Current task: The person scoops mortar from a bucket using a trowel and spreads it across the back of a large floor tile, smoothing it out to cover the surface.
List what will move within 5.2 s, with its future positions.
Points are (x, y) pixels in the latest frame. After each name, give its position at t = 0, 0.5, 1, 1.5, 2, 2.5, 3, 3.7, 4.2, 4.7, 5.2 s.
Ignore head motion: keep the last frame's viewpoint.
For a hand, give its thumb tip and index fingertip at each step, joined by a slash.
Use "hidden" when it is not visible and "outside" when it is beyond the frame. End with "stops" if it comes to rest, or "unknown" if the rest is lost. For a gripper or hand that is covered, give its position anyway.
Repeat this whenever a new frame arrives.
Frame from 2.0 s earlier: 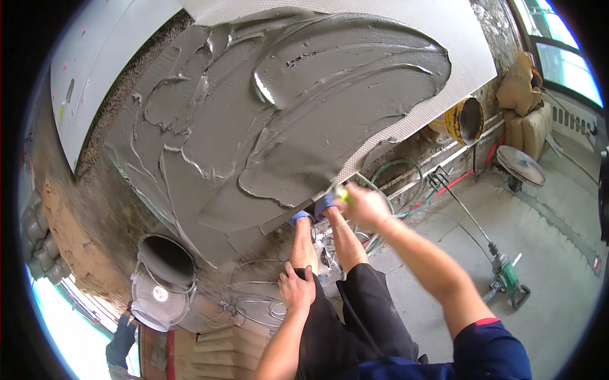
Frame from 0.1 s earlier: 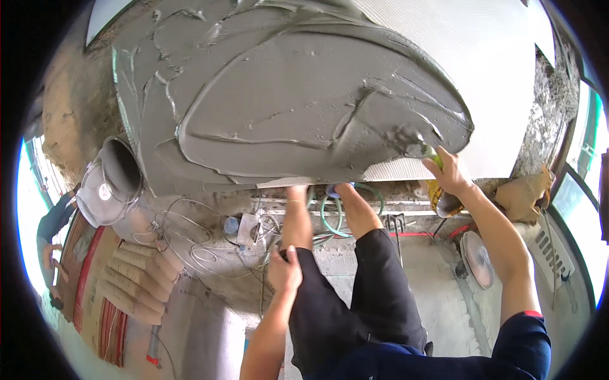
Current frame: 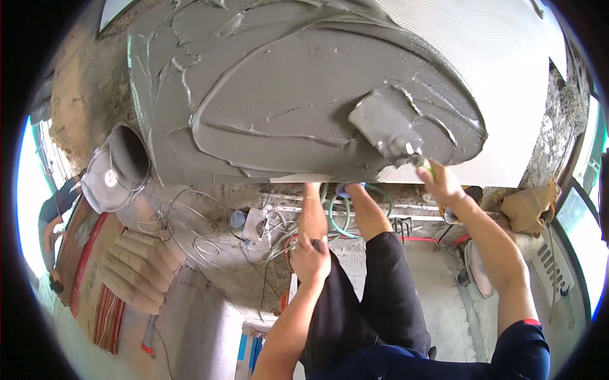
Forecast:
steel trowel with green handle: (392, 131) (340, 169) (346, 159) (352, 24) (283, 36) (180, 114) (287, 10) (362, 14) outside outside outside
left hand: (319, 241)/(299, 237) (315, 240)/(293, 234) (313, 238)/(293, 233) (308, 238)/(289, 233) (308, 233)/(289, 228) (305, 231)/(289, 227) (301, 231)/(284, 226) (319, 227)/(299, 224) (329, 228)/(307, 228) (335, 233)/(315, 235) (337, 231)/(320, 236)
right hand: (414, 171)/(421, 170) (364, 191)/(380, 178) (393, 184)/(404, 177) (373, 70)/(388, 66) (308, 65)/(312, 79) (204, 142)/(214, 128) (296, 54)/(314, 50) (404, 37)/(411, 30) outside outside outside

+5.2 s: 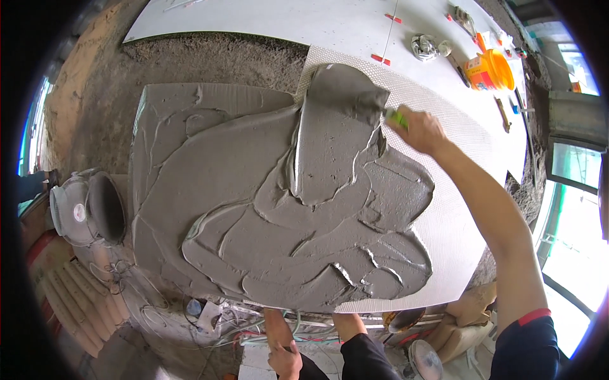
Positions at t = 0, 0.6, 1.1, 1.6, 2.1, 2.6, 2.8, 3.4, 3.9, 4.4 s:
steel trowel with green handle: (358, 100) (368, 78) (333, 95) (312, 155) (401, 136) (246, 138) (194, 135) (207, 140) (402, 136) (343, 114)
left hand: (294, 342)/(278, 343) (291, 342)/(274, 344) (288, 342)/(272, 344) (286, 342)/(269, 342) (283, 337)/(262, 333) (278, 336)/(260, 332) (274, 337)/(258, 333) (265, 337)/(249, 330) (269, 333)/(250, 325) (275, 334)/(254, 328)
right hand: (387, 125)/(399, 120) (388, 103)/(401, 113) (349, 121)/(349, 139) (337, 197)/(348, 193) (399, 165)/(400, 173) (245, 173)/(251, 184) (193, 167)/(208, 177) (189, 183)/(206, 185) (397, 174)/(403, 179) (345, 142)/(349, 151)

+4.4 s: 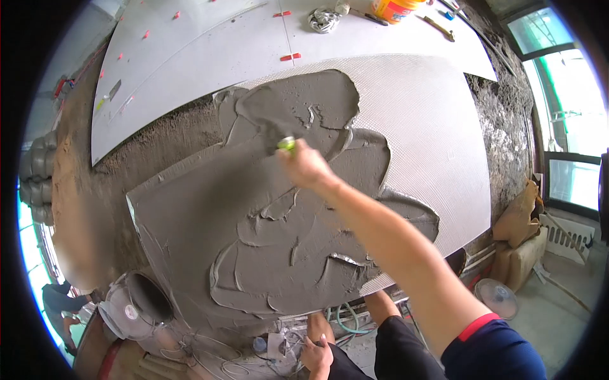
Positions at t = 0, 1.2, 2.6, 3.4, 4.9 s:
steel trowel with green handle: (274, 128) (165, 238) (350, 187) (259, 281) (362, 230)
left hand: (325, 335)/(307, 337) (323, 337)/(313, 338) (323, 340)/(307, 341) (317, 346)/(301, 343) (327, 337)/(309, 334)
right hand: (287, 150)/(300, 153) (174, 233)/(193, 226) (352, 227)/(361, 223) (270, 317)/(282, 309) (364, 268)/(358, 265)

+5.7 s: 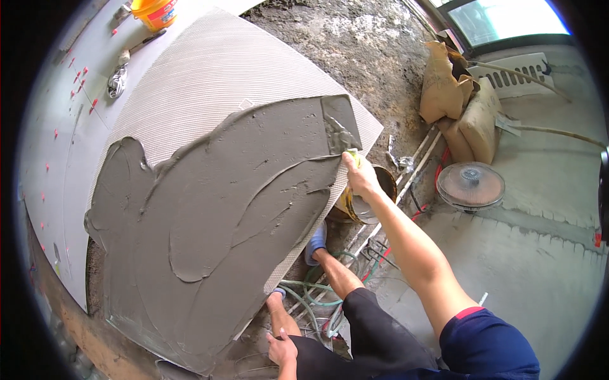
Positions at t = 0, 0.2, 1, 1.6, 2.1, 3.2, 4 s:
steel trowel with green handle: (342, 129) (356, 136) (397, 184) (367, 198) (383, 203) (322, 69) (364, 209)
left hand: (282, 330)/(269, 336) (282, 330)/(267, 334) (279, 329)/(262, 334) (273, 330)/(256, 333) (270, 330)/(253, 333) (273, 333)/(258, 337) (278, 329)/(260, 334)
right hand: (344, 155)/(346, 162) (365, 158)/(361, 171) (404, 206)/(406, 204) (366, 219)/(367, 222) (378, 233)/(379, 236) (326, 143)/(336, 127) (376, 213)/(382, 216)

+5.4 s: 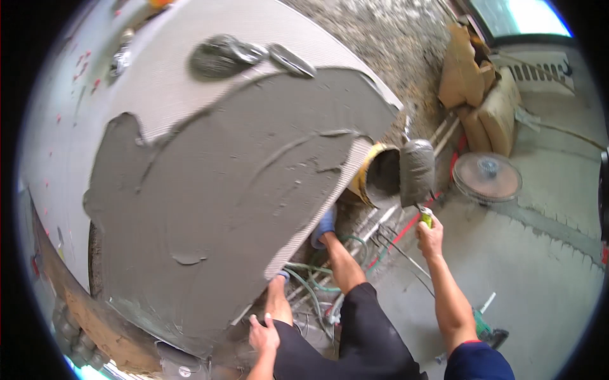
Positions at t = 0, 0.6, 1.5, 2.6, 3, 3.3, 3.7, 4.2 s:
steel trowel with green handle: (418, 179) (255, 29) (150, 138) (271, 48) (183, 179) (176, 108) (232, 5) outside
left hand: (268, 316)/(251, 317) (268, 319)/(258, 319) (281, 309)/(274, 314) (275, 304)/(272, 310) (286, 305)/(276, 313) (276, 317)/(278, 300) (300, 306)/(295, 316) (297, 308)/(293, 319)
right hand: (420, 222)/(418, 217) (276, 93)/(288, 74) (166, 156)/(183, 145) (282, 67)/(280, 88) (203, 202)/(220, 198) (203, 115)/(219, 103) (245, 6)/(265, 9) (299, 3)/(315, 10)

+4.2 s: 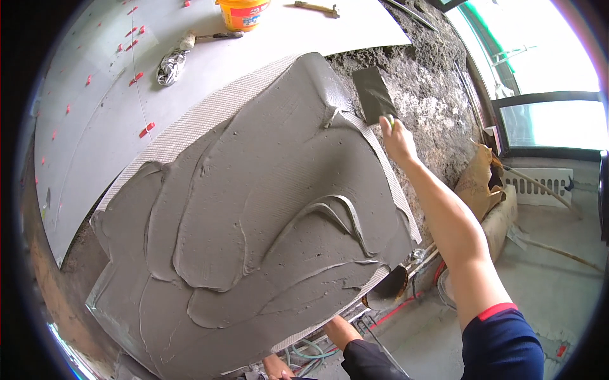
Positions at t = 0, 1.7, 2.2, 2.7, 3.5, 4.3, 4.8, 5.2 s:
steel trowel with green handle: (375, 98) (163, 196) (120, 235) (163, 184) (306, 88) (223, 137) (135, 212) (134, 240)
left hand: (285, 371)/(276, 377) (276, 374)/(256, 366) (276, 374)/(266, 376) (274, 372)/(266, 374) (280, 366)/(266, 369) (276, 370)/(262, 363) (269, 375)/(259, 375) (266, 377)/(255, 374)
right hand: (383, 120)/(390, 128) (172, 215)/(191, 224) (134, 262)/(147, 254) (173, 212)/(191, 206) (324, 107)/(336, 108) (243, 151)/(261, 169) (142, 230)/(163, 229) (153, 264)/(165, 256)

